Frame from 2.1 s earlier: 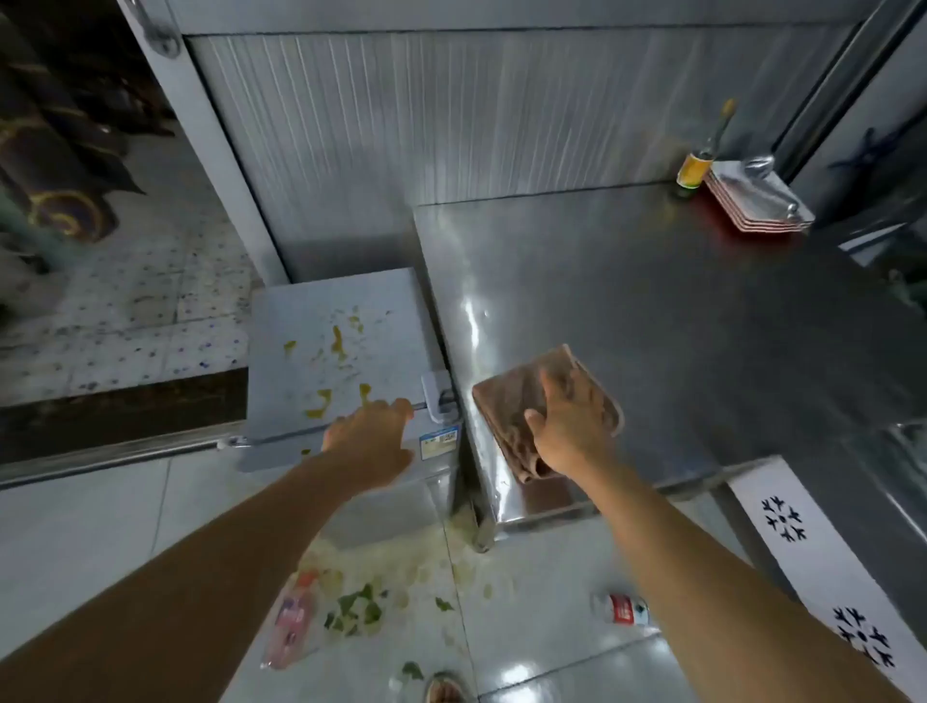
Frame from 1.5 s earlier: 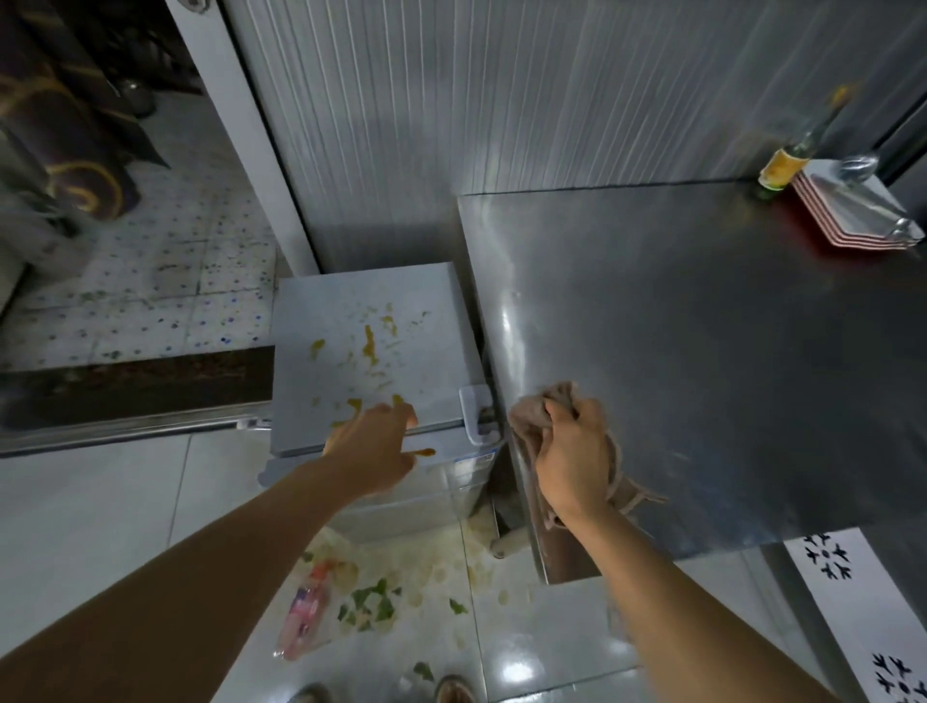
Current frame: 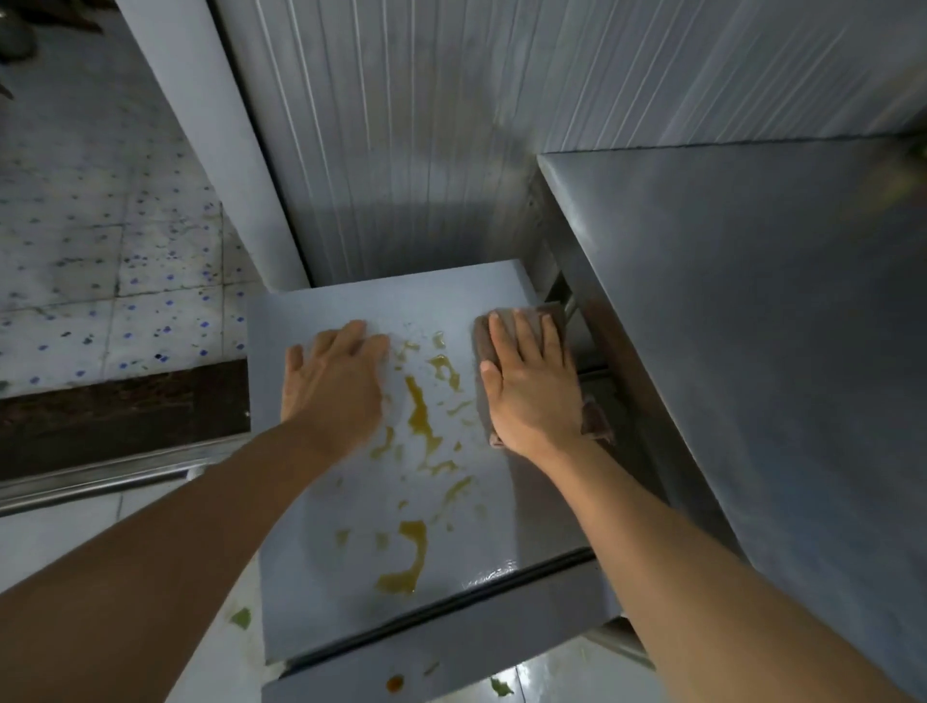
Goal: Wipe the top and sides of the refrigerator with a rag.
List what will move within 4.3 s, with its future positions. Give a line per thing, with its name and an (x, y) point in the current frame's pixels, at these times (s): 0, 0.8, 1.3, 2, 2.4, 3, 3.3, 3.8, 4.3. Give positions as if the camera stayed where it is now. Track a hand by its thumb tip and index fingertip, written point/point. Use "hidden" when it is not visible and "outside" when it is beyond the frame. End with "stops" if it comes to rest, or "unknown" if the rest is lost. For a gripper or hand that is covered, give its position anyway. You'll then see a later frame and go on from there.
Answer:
brown rag: (524, 370) (499, 289) (464, 297) (291, 362) (395, 359) (470, 452) (492, 462) (552, 482) (483, 553)
left hand: (368, 374)/(384, 326) (339, 348)/(350, 300) (265, 392)/(278, 340) (179, 431)/(193, 371) (249, 421)/(266, 359) (302, 473)/(331, 406) (306, 496)/(331, 428) (309, 552)/(330, 480) (259, 615)/(266, 534)
right hand: (489, 358)/(498, 313) (467, 277)/(464, 259) (428, 296)/(426, 250) (234, 422)/(243, 405) (350, 381)/(351, 327) (423, 476)/(426, 407) (437, 465)/(458, 401) (494, 481)/(520, 419) (426, 560)/(442, 485)

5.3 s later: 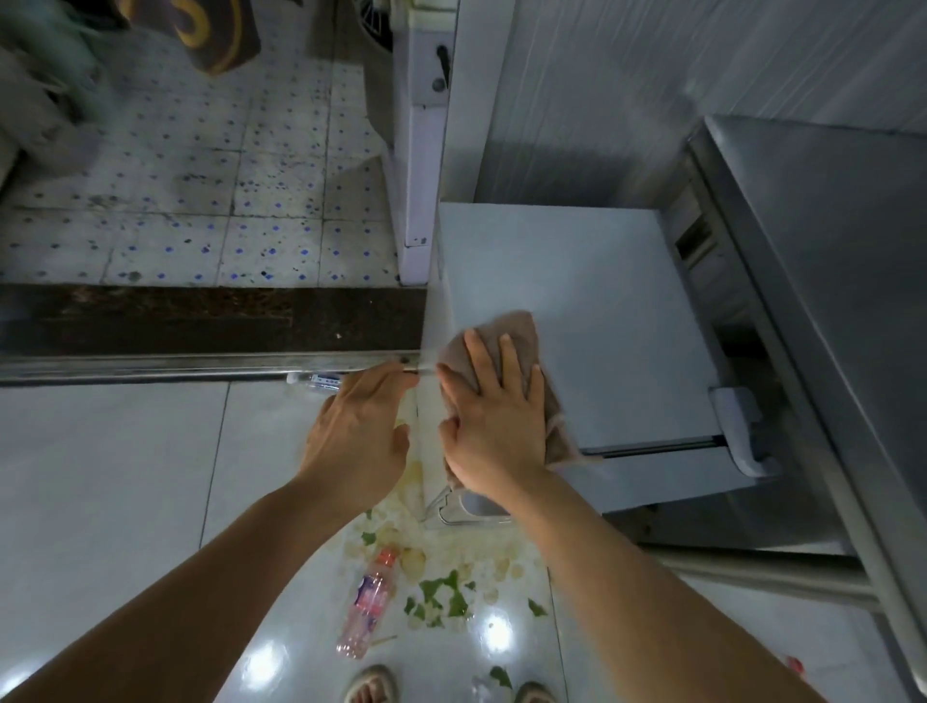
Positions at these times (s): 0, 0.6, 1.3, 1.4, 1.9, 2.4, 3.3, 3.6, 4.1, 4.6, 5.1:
brown rag: (500, 388) (688, 396) (502, 457) (521, 457) (704, 454) (736, 460) (700, 484) (738, 445) (904, 343) (810, 436) (697, 411)
left hand: (401, 423)/(414, 367) (479, 454)/(496, 402) (410, 452)/(438, 395) (422, 457)/(449, 399) (544, 449)/(567, 399) (570, 425)/(579, 385) (676, 422)/(663, 445) (718, 412)/(761, 444) unknown
right hand: (446, 414)/(439, 363) (651, 389)/(664, 341) (459, 525)/(445, 453) (504, 522)/(476, 457) (663, 487)/(687, 416) (716, 475)/(736, 417) (703, 516)/(753, 396) (703, 499)/(828, 275) outside/(901, 234) (899, 433)/(873, 399) (761, 424)/(768, 362)

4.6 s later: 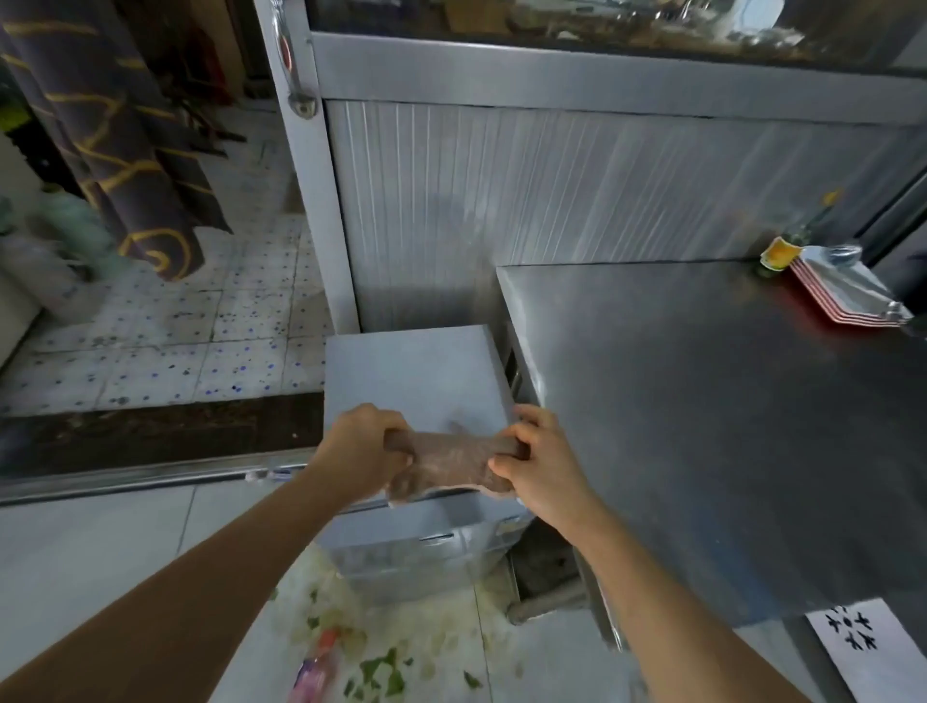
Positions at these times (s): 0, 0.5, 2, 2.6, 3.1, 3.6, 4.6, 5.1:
brown rag: (452, 462) (464, 461) (475, 382) (463, 345) (415, 349) (349, 358) (376, 420) (476, 455)
left hand: (402, 457)/(409, 446) (426, 465)/(425, 430) (403, 395)/(403, 368) (383, 379)/(374, 356) (365, 399)/(350, 365) (320, 412)/(310, 385) (338, 449)/(337, 405) (335, 464)/(331, 421)
right hand: (495, 456)/(492, 440) (496, 464)/(500, 425) (461, 374)/(490, 352) (449, 336)/(461, 316) (409, 344)/(411, 318) (332, 353)/(328, 330) (359, 436)/(365, 403) (452, 457)/(481, 435)

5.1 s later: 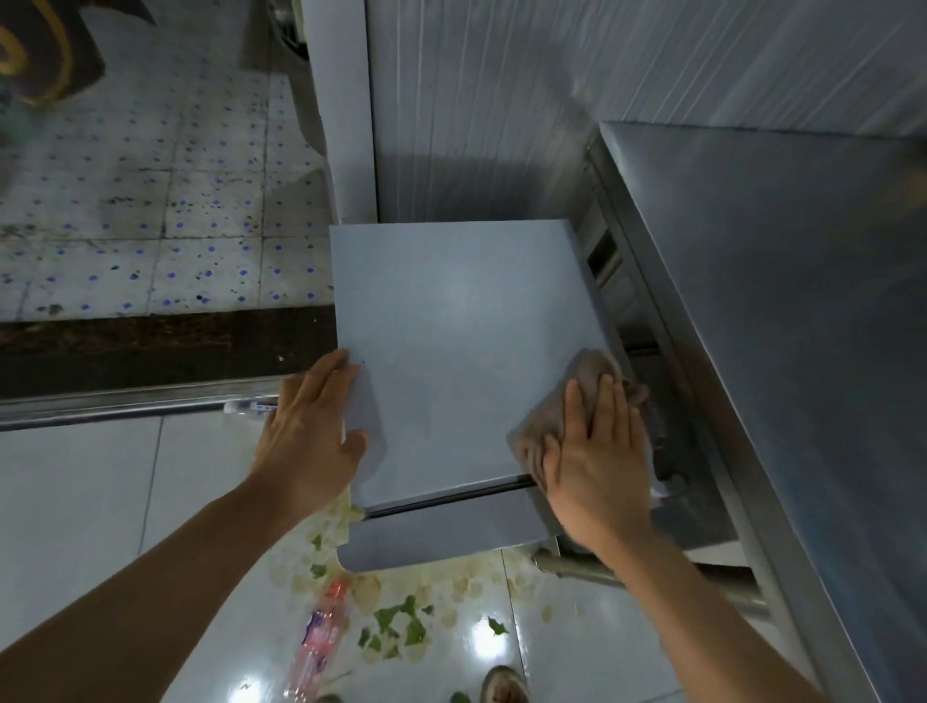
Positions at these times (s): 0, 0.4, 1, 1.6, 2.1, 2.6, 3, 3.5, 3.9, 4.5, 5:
brown rag: (579, 420) (561, 377) (373, 390) (591, 430) (620, 505) (376, 508) (609, 483) (637, 496) (651, 511) (635, 520) (511, 527)
left hand: (361, 430)/(351, 362) (362, 440)/(352, 370) (282, 452)/(283, 390) (381, 506)/(408, 452) (396, 584)/(387, 496) (290, 631)/(272, 538) (412, 616)/(426, 537) (472, 571)/(479, 519) (457, 542)/(476, 520) (413, 571)/(408, 545) (361, 558)/(351, 562)
right hand: (548, 425)/(580, 387) (526, 372)/(560, 329) (332, 436)/(346, 359) (572, 443)/(579, 385) (590, 553)/(599, 476) (357, 569)/(320, 506) (583, 537)/(588, 469) (604, 508)/(638, 498) (615, 512)/(656, 508) (586, 517)/(617, 511) (503, 533)/(499, 535)

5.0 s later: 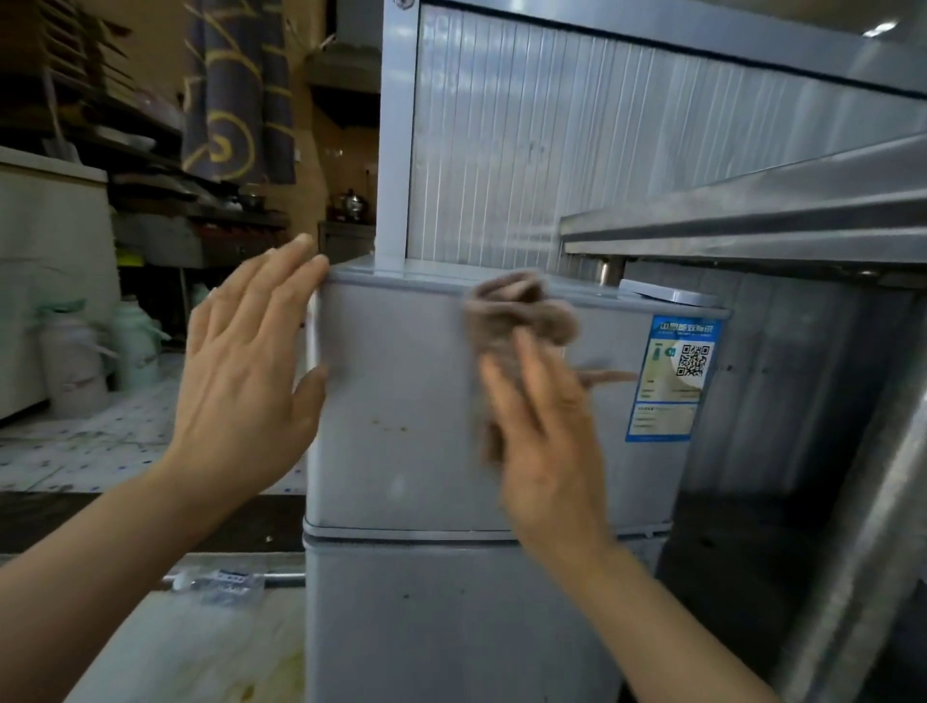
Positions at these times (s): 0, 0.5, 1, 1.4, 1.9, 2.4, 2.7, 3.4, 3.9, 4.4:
brown rag: (519, 348) (387, 296) (321, 498) (399, 414) (673, 406) (669, 488) (511, 471) (425, 493) (336, 493) (311, 575)
left hand: (320, 366)/(317, 259) (272, 405)/(278, 289) (218, 489)/(211, 385) (314, 495)/(304, 387) (357, 502)/(325, 389) (337, 527)/(307, 443) (334, 533)/(313, 462) (318, 552)/(317, 457) (273, 580)/(273, 481) (243, 626)/(233, 523)
right hand: (515, 408)/(502, 346) (387, 376)/(358, 302) (347, 561)/(311, 548) (417, 487)/(377, 430) (653, 453)/(671, 396) (646, 516)/(697, 463) (464, 529)/(481, 470) (394, 566)/(400, 501) (349, 568)/(314, 510) (322, 630)/(296, 593)

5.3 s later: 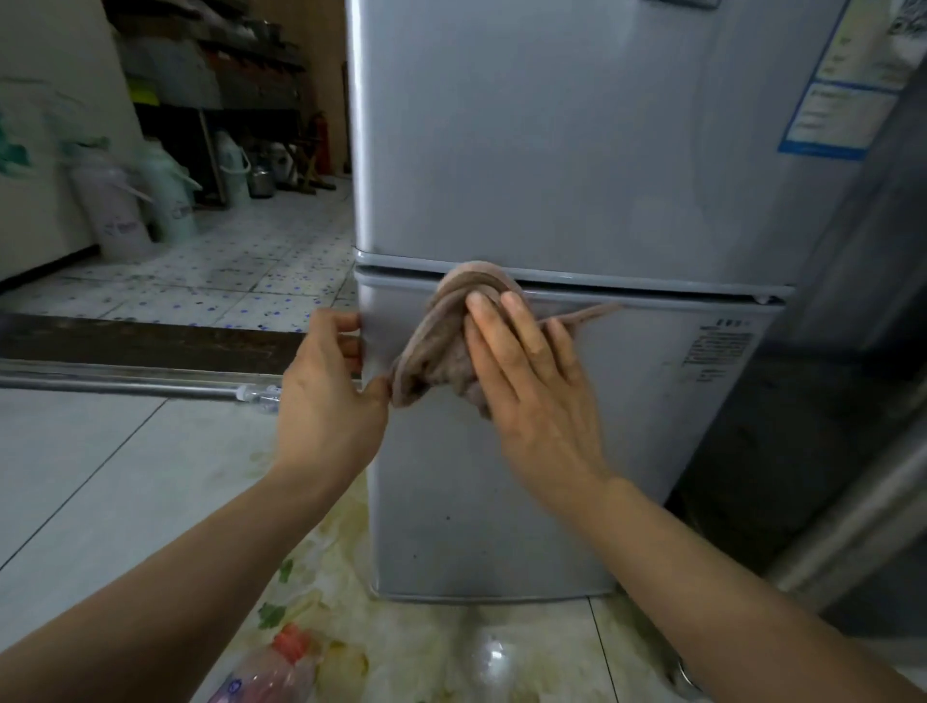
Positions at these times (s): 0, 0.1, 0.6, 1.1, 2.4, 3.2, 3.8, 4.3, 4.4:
brown rag: (461, 336) (462, 335) (729, 352) (677, 460) (492, 522) (418, 411) (399, 341) (432, 534) (430, 539)
left hand: (396, 368)/(366, 328) (392, 366)/(364, 331) (383, 368)/(363, 339) (374, 411)/(363, 384) (375, 454)/(368, 432) (348, 513)/(373, 459) (311, 517)/(314, 458) (304, 533)/(312, 475) (303, 534)/(310, 477)
right hand: (507, 364)/(479, 308) (484, 368)/(447, 325) (716, 386)/(745, 339) (647, 500)/(679, 446) (505, 542)/(464, 520) (429, 426)/(391, 390) (379, 360)/(369, 335) (399, 557)/(384, 510) (395, 575)/(354, 541)

